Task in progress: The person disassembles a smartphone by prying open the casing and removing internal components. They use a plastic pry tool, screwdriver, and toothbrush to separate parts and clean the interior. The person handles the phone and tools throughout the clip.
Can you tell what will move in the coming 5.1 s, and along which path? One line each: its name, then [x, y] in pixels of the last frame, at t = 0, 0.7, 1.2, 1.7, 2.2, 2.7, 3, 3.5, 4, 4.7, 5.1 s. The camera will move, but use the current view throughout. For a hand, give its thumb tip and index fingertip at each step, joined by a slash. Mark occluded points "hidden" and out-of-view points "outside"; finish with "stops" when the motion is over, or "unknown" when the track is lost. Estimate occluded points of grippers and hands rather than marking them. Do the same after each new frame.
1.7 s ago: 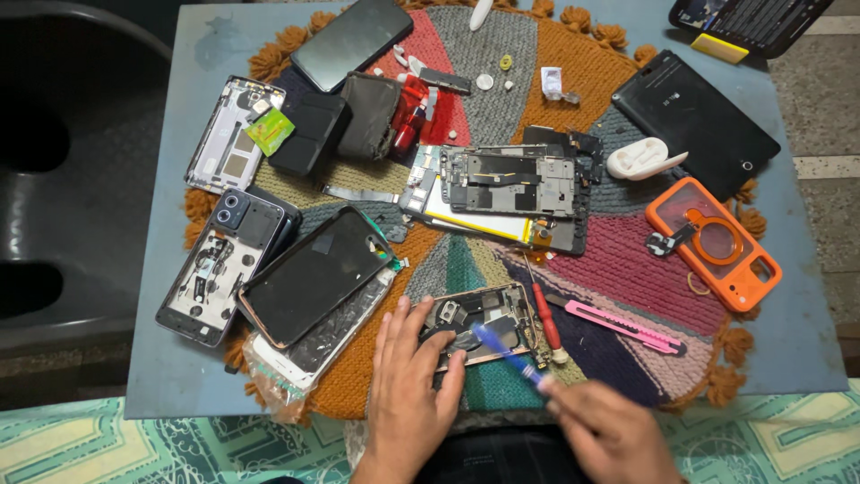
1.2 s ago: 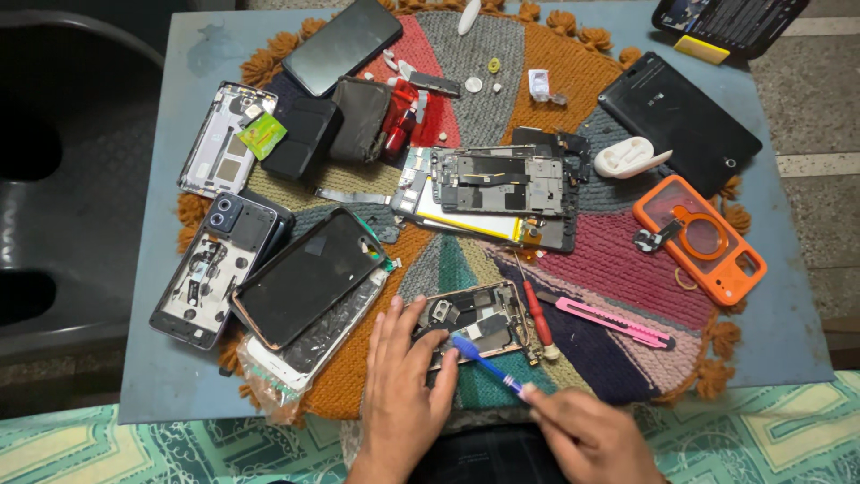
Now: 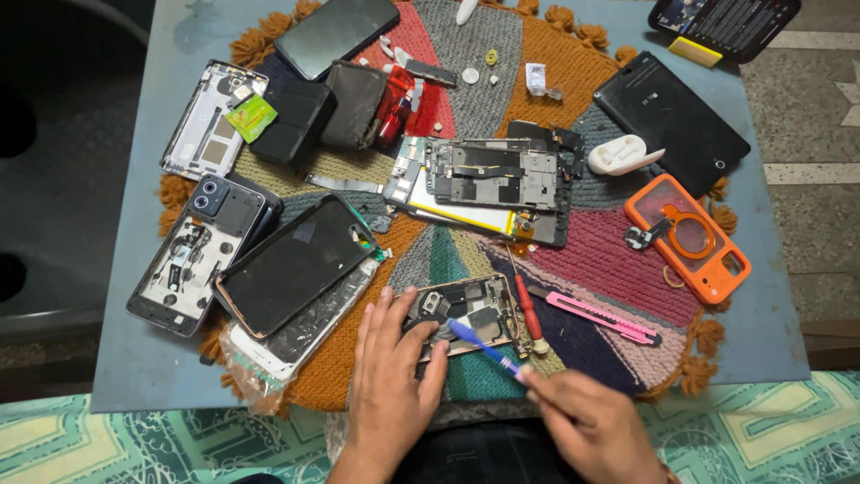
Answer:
blue and pink toothbrush: [516, 368] [536, 308] [504, 327] [511, 364] [506, 364] [590, 278] [583, 270] [577, 270] [585, 227] stops
pink utility knife: [601, 317] [601, 317] [601, 317] [601, 317] [601, 317] [601, 317] [601, 317] [601, 317] [573, 287] [606, 273] [585, 330]
opened rose-gold phone chassis: [461, 317] [455, 316] [441, 312] stops
black circuit board with flex cables: [441, 311] [450, 331] [432, 321] [418, 319] [416, 322] [424, 317] [425, 316] [431, 314] [433, 316] [429, 314] [427, 313]
left hand: [443, 347]/[430, 324] [432, 341]/[435, 313] [482, 392]/[457, 348] [462, 372]/[450, 338] [465, 366]/[448, 341] [458, 371]/[449, 346] [466, 374]/[447, 343] [464, 371]/[452, 348] [472, 374]/[454, 344] stops
right hand: [545, 402]/[528, 368] [548, 356]/[546, 312] [524, 372]/[512, 329] [536, 410]/[516, 367] [529, 411]/[505, 367] [588, 319]/[601, 288] [593, 306]/[606, 285] [563, 316]/[567, 283] [571, 296]/[581, 280] [596, 280]/[603, 267] [582, 319]/[592, 300]

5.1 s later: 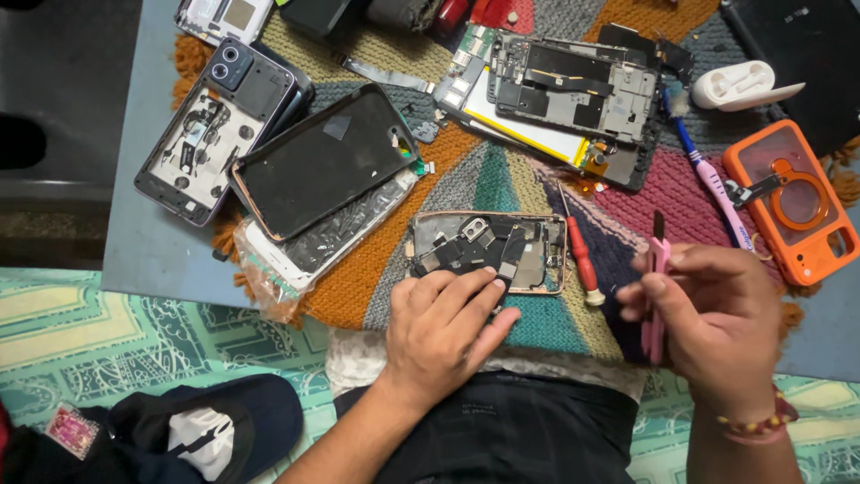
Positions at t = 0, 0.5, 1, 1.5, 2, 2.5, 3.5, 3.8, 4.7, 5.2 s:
pink utility knife: [656, 296] [627, 291] [610, 233] [588, 292] [542, 324] [541, 319] [534, 320] stops
red screwdriver: [580, 253] [580, 253] [580, 253] [583, 235] stops
left hand: [514, 316]/[500, 283] [513, 314]/[499, 281] [508, 314]/[494, 280] [504, 315]/[489, 284] [500, 314]/[489, 284] stops
right hand: [658, 284]/[677, 265] [645, 299]/[635, 270] [616, 291]/[596, 289] [552, 301]/[568, 292] [510, 331]/[519, 316] [505, 332]/[514, 314] [505, 326]/[512, 316] stops

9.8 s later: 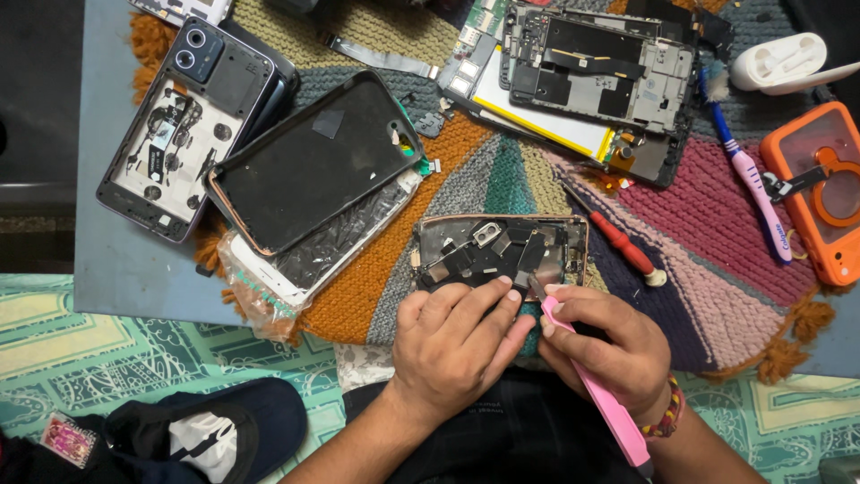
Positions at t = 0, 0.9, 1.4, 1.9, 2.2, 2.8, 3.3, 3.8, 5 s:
pink utility knife: [595, 384] [589, 384] [599, 384] [603, 378] [629, 368] [628, 368] [620, 383] [604, 401] [606, 399]
left hand: [528, 320]/[513, 295] [526, 317]/[515, 294] [527, 320]/[515, 295] [527, 319]/[515, 294] [526, 320]/[514, 295] [527, 323]/[508, 300] [521, 333]/[500, 297] [509, 323]/[506, 299] [509, 320]/[504, 299]
right hand: [532, 333]/[549, 330] [533, 334]/[543, 331] [538, 332]/[552, 330] [539, 327]/[555, 321] [559, 309]/[581, 305] [558, 319]/[580, 315] [551, 348]/[563, 339] [539, 363]/[553, 359] [540, 356]/[558, 353]

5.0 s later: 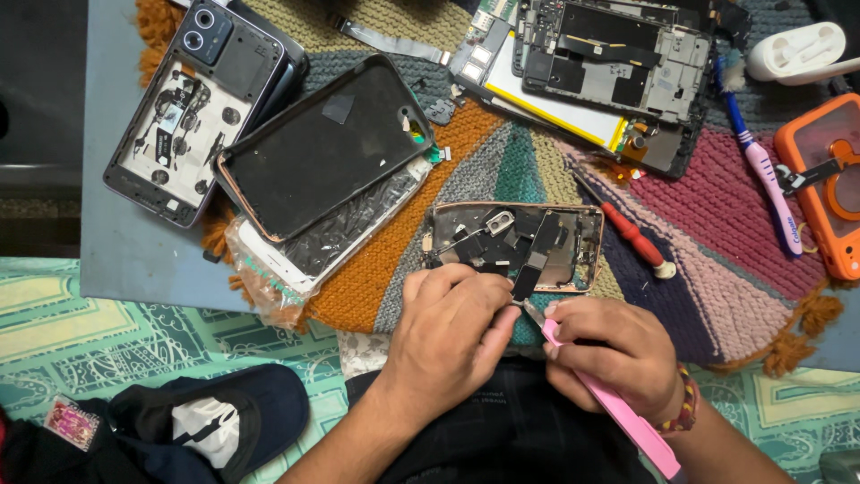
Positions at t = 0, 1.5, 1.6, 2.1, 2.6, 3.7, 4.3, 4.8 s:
pink utility knife: [609, 399] [607, 400] [607, 400] [607, 398] [606, 398] [602, 401] [626, 383] [644, 373]
left hand: [512, 318]/[509, 297] [526, 316]/[515, 281] [526, 316]/[515, 281] [526, 315]/[515, 280] [525, 315]/[514, 281] [522, 316]/[516, 278] [520, 315]/[519, 278] [530, 312]/[516, 272]
right hand: [543, 355]/[561, 352] [544, 356]/[557, 350] [544, 357]/[558, 351] [543, 356]/[557, 352] [540, 357]/[556, 353] [539, 355]/[557, 354] [560, 331]/[583, 328] [579, 317]/[603, 316]

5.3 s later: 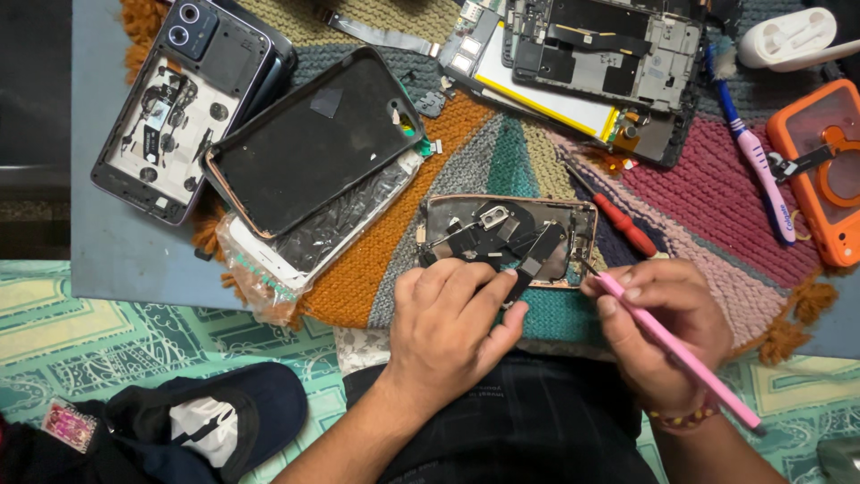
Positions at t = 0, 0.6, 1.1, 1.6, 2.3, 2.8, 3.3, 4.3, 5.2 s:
pink utility knife: [673, 346] [607, 374] [605, 375] [606, 375] [609, 376] [609, 376] [599, 377] [593, 375] [601, 378]
right hand: [605, 301]/[628, 294] [544, 336]/[560, 324] [545, 331]/[562, 323] [543, 330]/[560, 323] [544, 331]/[562, 324] [543, 332]/[562, 324] [543, 326]/[555, 324] [539, 324]/[553, 328] [547, 327]/[557, 324]

